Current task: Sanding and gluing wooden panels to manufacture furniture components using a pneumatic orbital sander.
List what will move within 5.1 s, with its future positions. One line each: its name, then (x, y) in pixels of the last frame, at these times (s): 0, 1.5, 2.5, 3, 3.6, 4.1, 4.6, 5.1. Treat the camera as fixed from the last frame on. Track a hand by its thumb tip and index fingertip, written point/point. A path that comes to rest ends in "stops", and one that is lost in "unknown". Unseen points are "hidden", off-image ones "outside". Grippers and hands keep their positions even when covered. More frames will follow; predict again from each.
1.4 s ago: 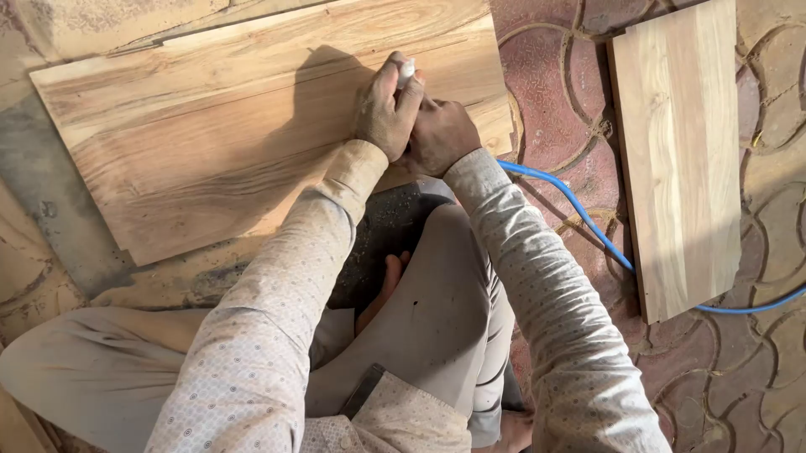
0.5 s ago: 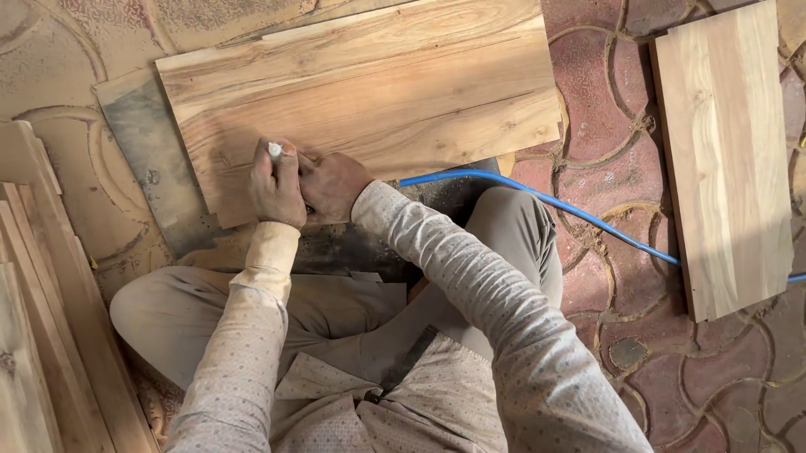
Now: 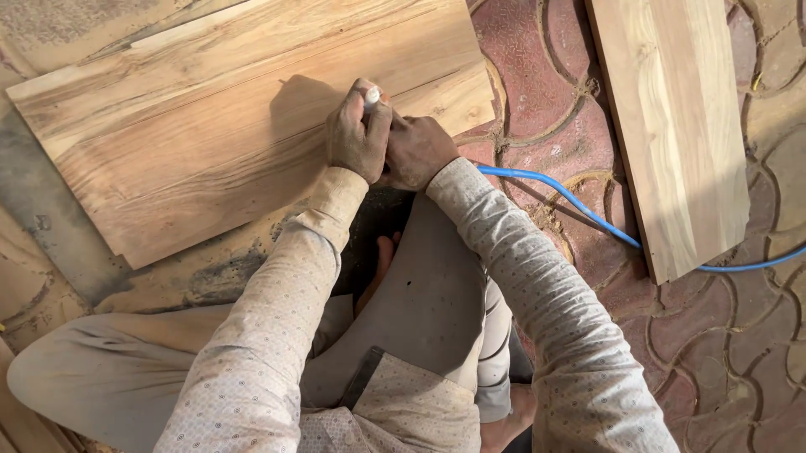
pneumatic orbital sander: (390, 145) (491, 9) (412, 121) (115, 209) (191, 162) (414, 94) (135, 153) (23, 189)
small white glue bottle: (371, 99) outside (402, 74) (37, 188) (126, 123) (409, 44) (59, 114) outside
left hand: (378, 91)/(380, 103) outside (417, 70)/(411, 78) (52, 174)/(75, 181) (136, 111)/(156, 120) (425, 42)/(415, 46) (73, 105)/(90, 108) outside
right hand: (368, 176)/(371, 131) (467, 28)/outside (394, 133)/(397, 103) (123, 235)/(102, 197) (191, 190)/(159, 136) (391, 99)/(419, 41) (132, 156)/(112, 104) (21, 195)/outside

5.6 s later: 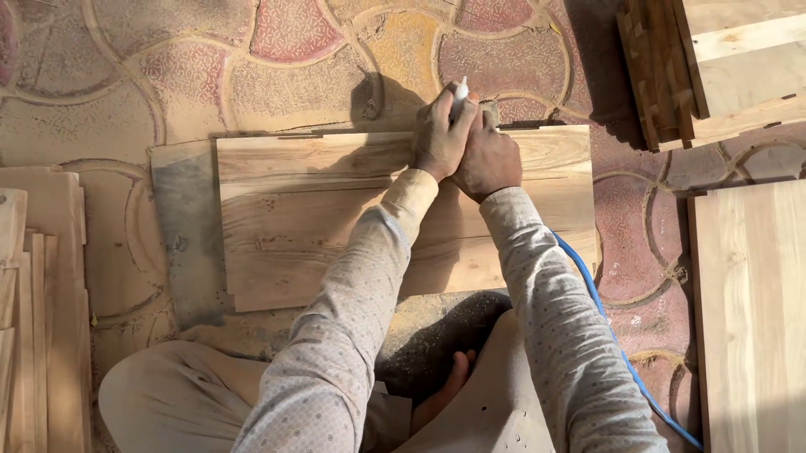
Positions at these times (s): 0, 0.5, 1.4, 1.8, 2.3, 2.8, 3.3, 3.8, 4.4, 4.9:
pneumatic orbital sander: (470, 148) (405, 131) (331, 115) (526, 106) (617, 113) (414, 114) (316, 140) (559, 100) (653, 121) (488, 138)
small white glue bottle: (460, 96) (392, 76) (299, 61) (529, 46) (636, 58) (395, 61) (280, 96) (568, 41) (677, 68) (475, 92)
left hand: (475, 96)/(467, 96) (405, 75)/(399, 74) (311, 63)/(323, 74) (546, 48)/(534, 61) (652, 59)/(635, 64) (409, 67)/(404, 61) (295, 101)/(295, 97) (585, 46)/(568, 55) (697, 68)/(677, 73) (493, 91)/(483, 97)
right hand: (439, 149)/(471, 101) (380, 132)/(408, 83) (318, 123)/(323, 84) (509, 105)/(540, 60) (595, 112)/(627, 79) (396, 117)/(410, 74) (303, 144)/(302, 100) (533, 100)/(562, 67) (629, 117)/(663, 90) (462, 147)/(486, 102)

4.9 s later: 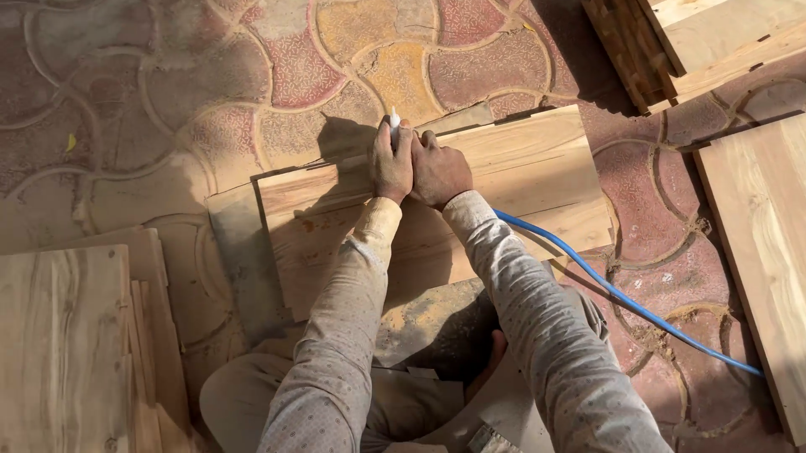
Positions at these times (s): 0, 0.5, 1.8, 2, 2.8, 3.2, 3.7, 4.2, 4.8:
pneumatic orbital sander: (417, 161) (226, 231) (590, 150) (579, 161) (256, 274) (355, 244) (595, 192) (546, 234) (259, 310)
small white glue bottle: (394, 125) (176, 209) (591, 100) (574, 117) (206, 258) (314, 218) (589, 144) (538, 192) (205, 298)
left hand: (407, 121)/(405, 127) (192, 203)/(202, 203) (607, 99)/(587, 111) (591, 118)/(574, 127) (217, 251)/(234, 248) (326, 217)/(331, 212) (605, 145)/(590, 150) (551, 194)/(539, 196) (218, 295)/(236, 286)
right hand: (395, 173)/(408, 130) (210, 244)/(200, 202) (565, 158)/(587, 122) (554, 169)/(574, 131) (244, 279)/(230, 248) (340, 258)/(331, 217) (568, 192)/(588, 162) (525, 239)/(542, 201) (247, 318)/(230, 288)

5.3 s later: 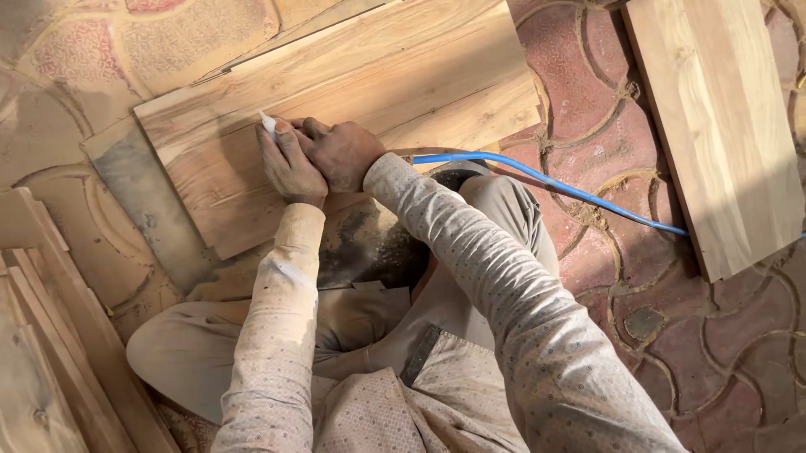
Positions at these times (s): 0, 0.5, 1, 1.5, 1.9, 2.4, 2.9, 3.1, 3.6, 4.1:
pneumatic orbital sander: (317, 151) (539, 100) (453, 143) (229, 206) (175, 125) (257, 35) (492, 69) (490, 63) outside outside
small white glue bottle: (268, 125) (530, 51) (425, 112) (164, 206) (116, 163) (154, 147) (192, 126) (272, 99) (397, 42) (393, 41)
left hand: (276, 124)/(286, 124) (542, 52)/(528, 60) (435, 113)/(429, 116) (172, 201)/(189, 189) (121, 159)/(114, 151) (161, 145)/(154, 145) (201, 125)/(196, 126) (279, 105)/(270, 101) (405, 45)/(391, 40) (401, 47)/(389, 39)
right hand: (305, 171)/(283, 131) (514, 116)/(529, 77) (442, 156)/(433, 118) (229, 219)/(202, 195) (163, 143)/(141, 105) (244, 42)/(255, 0) (485, 67)/(516, 42) (482, 64)/(513, 38) outside outside

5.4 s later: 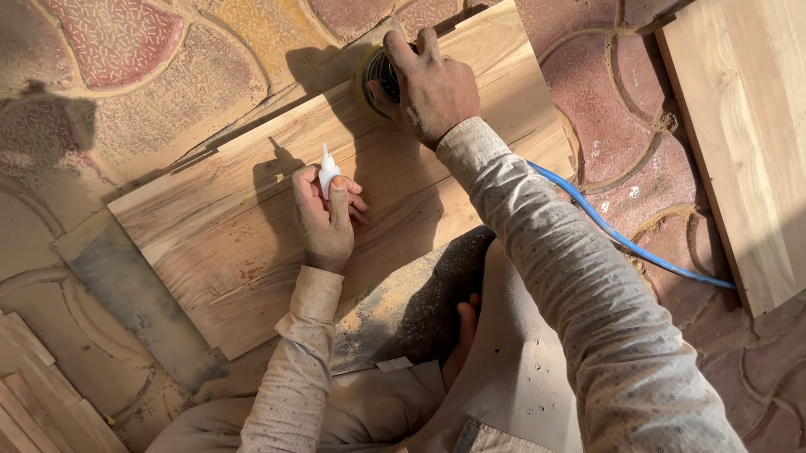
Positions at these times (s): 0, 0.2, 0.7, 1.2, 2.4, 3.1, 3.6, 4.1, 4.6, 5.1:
pneumatic orbital sander: (388, 79) (424, 51) (457, 156) (432, 151) (374, 69) (266, 162) (159, 296) (327, 213) (294, 207) (169, 222)
small white glue bottle: (329, 175) (328, 177) (351, 118) (354, 119) (304, 134) (86, 343) (85, 334) (149, 299) stops
left hand: (338, 179)/(331, 171) (339, 181)/(330, 173) (358, 124)/(344, 118) (363, 122)/(347, 113) (313, 137)/(307, 131) (91, 346)/(94, 335) (94, 337)/(94, 324) (158, 302)/(144, 300) (160, 298)/(146, 294) (155, 299)/(140, 294)
right hand: (373, 81)/(393, 38) (408, 42)/outside (444, 156)/(472, 125) (418, 160)/(441, 124) (358, 64)/(382, 24) (252, 167)/(261, 126) (162, 311)/(138, 276) (321, 223)/(327, 183) (285, 216)/(288, 176) (156, 229)/(152, 189)

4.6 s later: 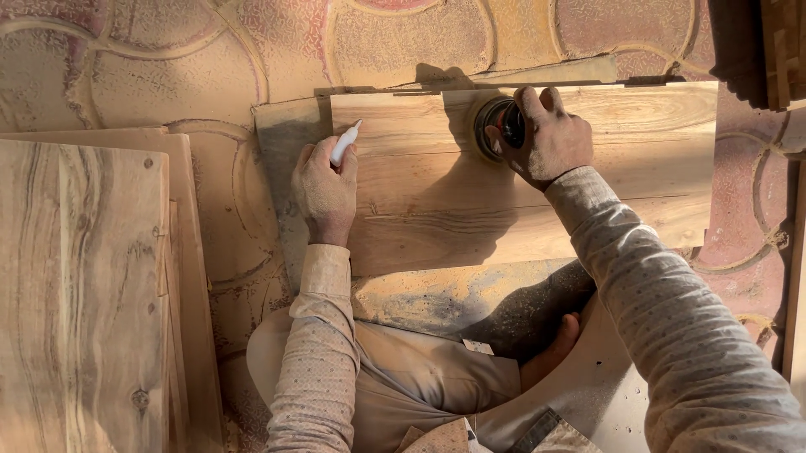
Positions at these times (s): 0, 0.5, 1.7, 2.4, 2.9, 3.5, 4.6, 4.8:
pneumatic orbital sander: (504, 127) (387, 90) (326, 132) (517, 245) (700, 210) (678, 214) outside (787, 356)
small white glue bottle: (344, 145) (341, 144) (285, 134) (296, 126) (485, 316) (518, 329) (501, 317) (501, 317)
left hand: (352, 149)/(339, 140) (341, 149)/(329, 138) (281, 133)/(282, 132) (312, 136)/(304, 125) (498, 328)/(503, 312) (523, 342)/(543, 328) (556, 253)/(577, 227) (556, 248)/(580, 227)
right hand: (490, 131)/(520, 98) (374, 90)/(396, 53) (332, 130)/(326, 105) (509, 260)/(525, 230) (686, 209)/(730, 191) (663, 211)/(704, 193) outside (791, 349)/outside

